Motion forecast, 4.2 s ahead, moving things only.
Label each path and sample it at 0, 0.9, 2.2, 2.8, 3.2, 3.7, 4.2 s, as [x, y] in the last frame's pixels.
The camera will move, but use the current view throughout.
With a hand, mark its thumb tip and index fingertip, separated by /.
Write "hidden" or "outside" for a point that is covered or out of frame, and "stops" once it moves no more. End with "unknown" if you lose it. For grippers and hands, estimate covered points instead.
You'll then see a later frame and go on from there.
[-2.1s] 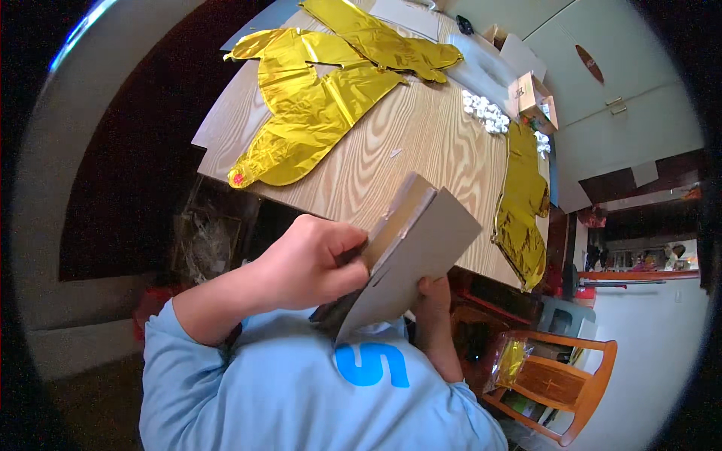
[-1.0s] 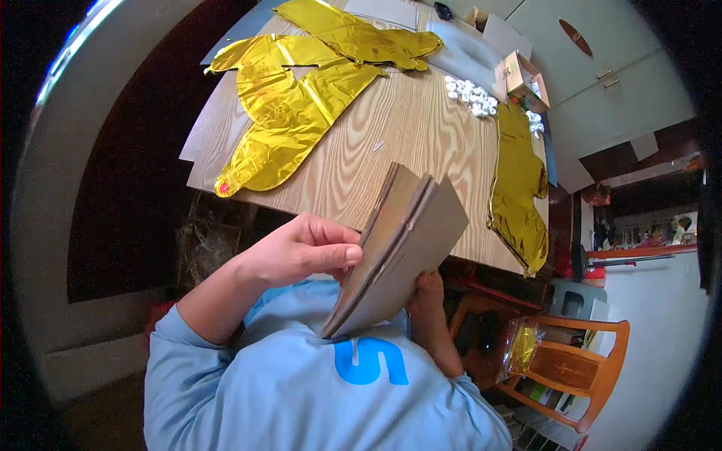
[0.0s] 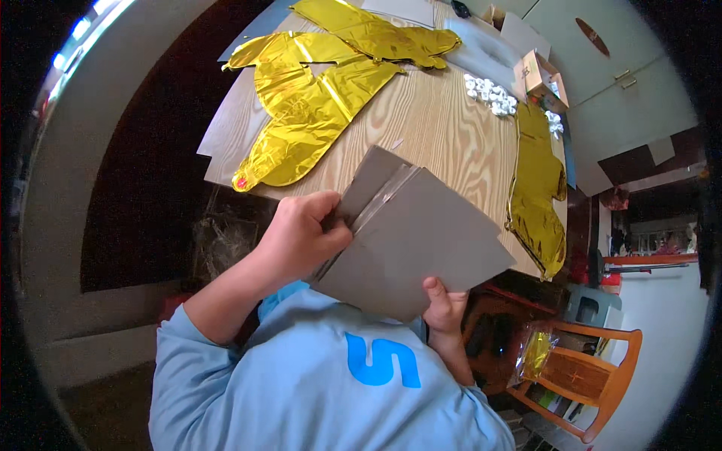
stack of grey-backed printed cards: [408, 239] [409, 238] [376, 214] [416, 204] [480, 193] [508, 180] [487, 172]
grey cardboard card: hidden hidden hidden hidden [385, 77] [397, 6] [405, 9]
left hand: [338, 228]/[340, 220] [334, 230]/[352, 216] [258, 245]/[260, 243] [359, 247]/[364, 234] [346, 66]/[347, 49] outside [467, 76]/[469, 91]
right hand: [426, 282]/[438, 255] [439, 277]/[445, 255] [410, 246]/[414, 224] [443, 251]/[443, 228] [495, 222]/[488, 206] [524, 203]/[523, 196] [505, 202]/[507, 187]

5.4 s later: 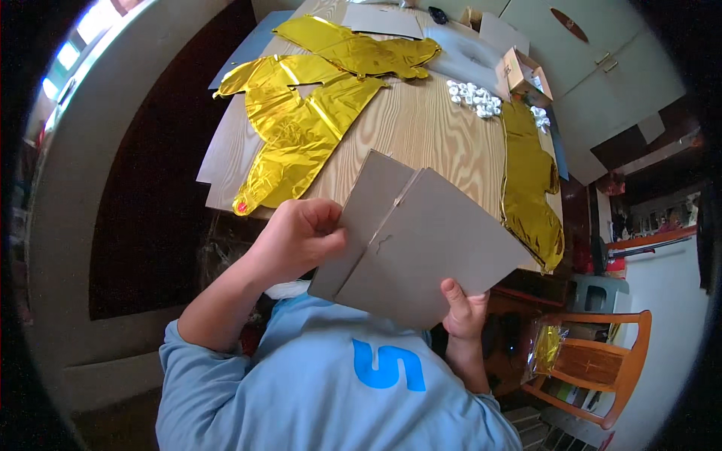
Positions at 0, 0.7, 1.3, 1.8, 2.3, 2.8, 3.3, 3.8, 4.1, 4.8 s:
stack of grey-backed printed cards: [420, 242] [425, 245] [424, 243] [413, 251] [419, 241] [422, 240] [435, 243] [424, 248] [426, 246] [425, 264]
left hand: [343, 236]/[349, 232] [345, 236]/[349, 232] [344, 236]/[354, 225] [349, 217]/[345, 208] [349, 220]/[348, 196] [343, 229]/[346, 202] [364, 249]/[375, 226] [364, 246]/[372, 234] [355, 251]/[359, 239] [352, 258]/[345, 249]
right hand: [447, 282]/[453, 260] [453, 282]/[458, 267] [452, 283]/[458, 273] [423, 301]/[432, 287] [440, 292]/[453, 272] [445, 286]/[452, 274] [461, 280]/[467, 255] [459, 280]/[465, 252] [457, 291]/[474, 261] [444, 312]/[454, 295]

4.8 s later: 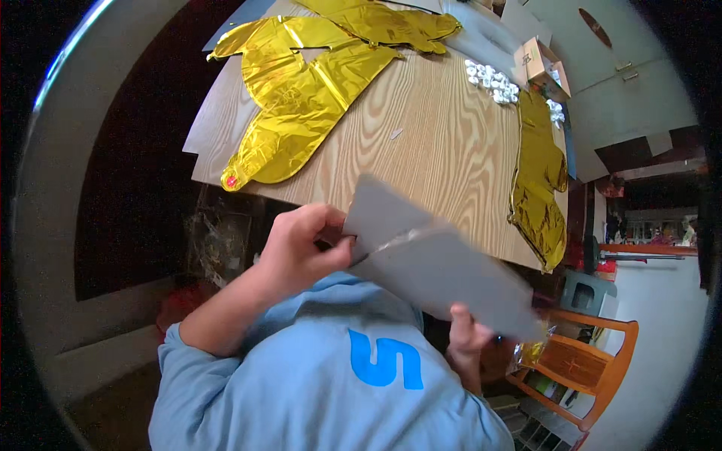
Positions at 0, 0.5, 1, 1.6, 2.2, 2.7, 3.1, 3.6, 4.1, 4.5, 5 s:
stack of grey-backed printed cards: [431, 257] [355, 327] [342, 318] [348, 319] [356, 313] [417, 272] [414, 242] [406, 257] [455, 244] [470, 272] [463, 266]
left hand: [352, 247]/[344, 235] [315, 271]/[319, 230] [301, 257]/[311, 220] [300, 265]/[316, 226] [326, 258]/[318, 218] [333, 243]/[331, 219] [340, 221]/[333, 214] [340, 223]/[333, 214] [406, 258]/[426, 239] [435, 271]/[451, 260] [411, 251]/[429, 255]
right hand: [446, 308]/[457, 290] [428, 347]/[426, 341] [414, 353]/[407, 349] [416, 357]/[412, 349] [428, 351]/[424, 347] [454, 304]/[459, 292] [438, 289]/[452, 269] [419, 305]/[429, 294] [473, 265]/[455, 253] [476, 276]/[451, 259] [475, 279]/[448, 261]

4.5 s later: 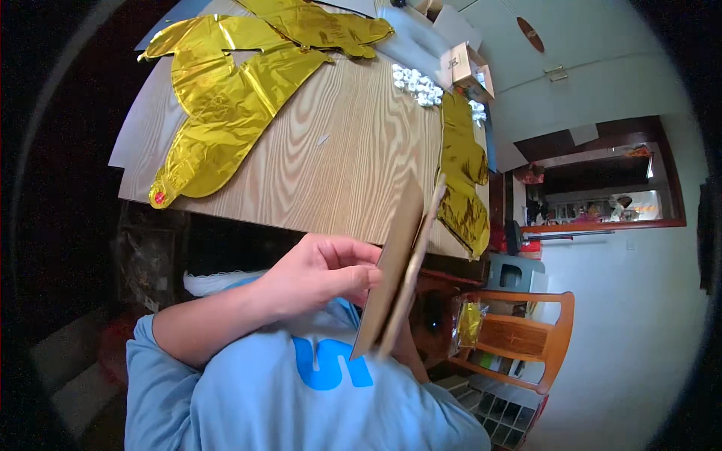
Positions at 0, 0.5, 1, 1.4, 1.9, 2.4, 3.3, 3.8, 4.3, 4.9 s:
stack of grey-backed printed cards: [404, 268] [395, 263] [383, 257] [379, 258] [380, 260] [380, 259] [376, 242] [397, 222] [423, 208] [420, 174]
grey cardboard card: hidden hidden hidden hidden hidden hidden hidden [338, 195] [332, 48] [331, 14]
left hand: [377, 273]/[388, 261] [348, 256]/[366, 257] [339, 251]/[351, 244] [330, 245]/[347, 245] [328, 244]/[345, 248] [330, 247]/[348, 247] [341, 226]/[352, 206] [329, 236]/[357, 159] outside [370, 1]/outside
right hand: [408, 271]/[381, 258] [407, 274]/[377, 259] [409, 278]/[398, 255] [411, 274]/[384, 260] [410, 276]/[386, 263] [407, 275]/[382, 262] [390, 274]/[382, 251] [413, 257]/[405, 238] [440, 245]/[435, 228] [445, 210]/[434, 197]

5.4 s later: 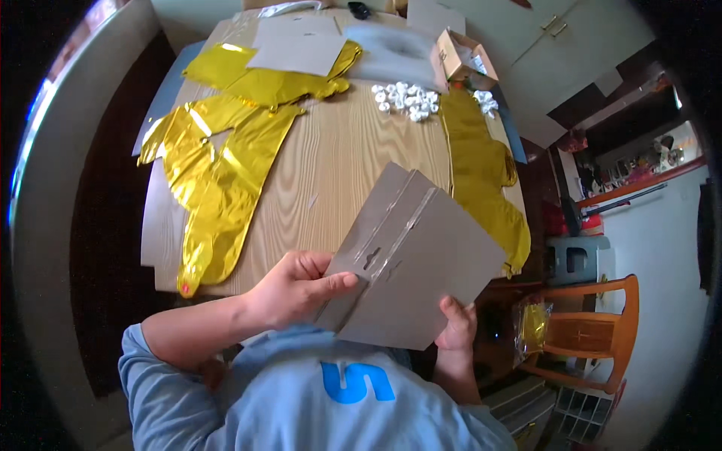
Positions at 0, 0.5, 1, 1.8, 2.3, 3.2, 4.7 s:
stack of grey-backed printed cards: [412, 262] [414, 309] [430, 316] [441, 324] [459, 334] [413, 303] [401, 297]
grey cardboard card: hidden hidden [370, 307] [372, 307] [385, 316] [342, 231] [337, 276]
left hand: [353, 276]/[366, 282] [375, 360]/[373, 302] [366, 357]/[378, 313] [365, 359]/[386, 321] [357, 334]/[372, 319] [308, 293]/[318, 282] [315, 317]/[320, 302]
right hand: [448, 299]/[445, 270] [438, 320]/[421, 299] [444, 314]/[428, 298] [445, 312]/[429, 298] [454, 313]/[437, 300] [425, 324]/[416, 297] [439, 321]/[436, 293]

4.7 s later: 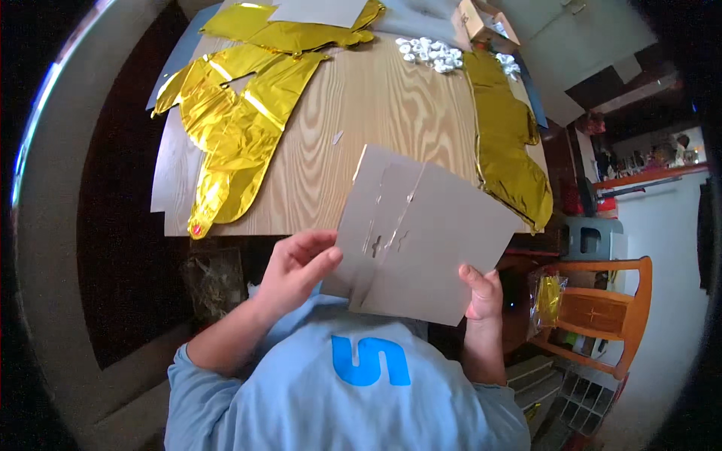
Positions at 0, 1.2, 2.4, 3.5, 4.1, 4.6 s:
stack of grey-backed printed cards: [426, 242] [418, 244] [423, 243] [415, 250] [410, 245] [402, 229]
grey cardboard card: [361, 214] [349, 219] [347, 224] [322, 232] [326, 221] [335, 211]
left hand: [337, 255]/[342, 240] [328, 232]/[330, 231] [319, 196]/[328, 199] [298, 217]/[300, 218] [267, 213]/[270, 214] [206, 291]/[201, 291]
right hand: [466, 268]/[462, 240] [461, 273]/[464, 243] [464, 276]/[470, 243] [450, 281]/[459, 244] [448, 281]/[458, 243] [447, 254]/[446, 221]

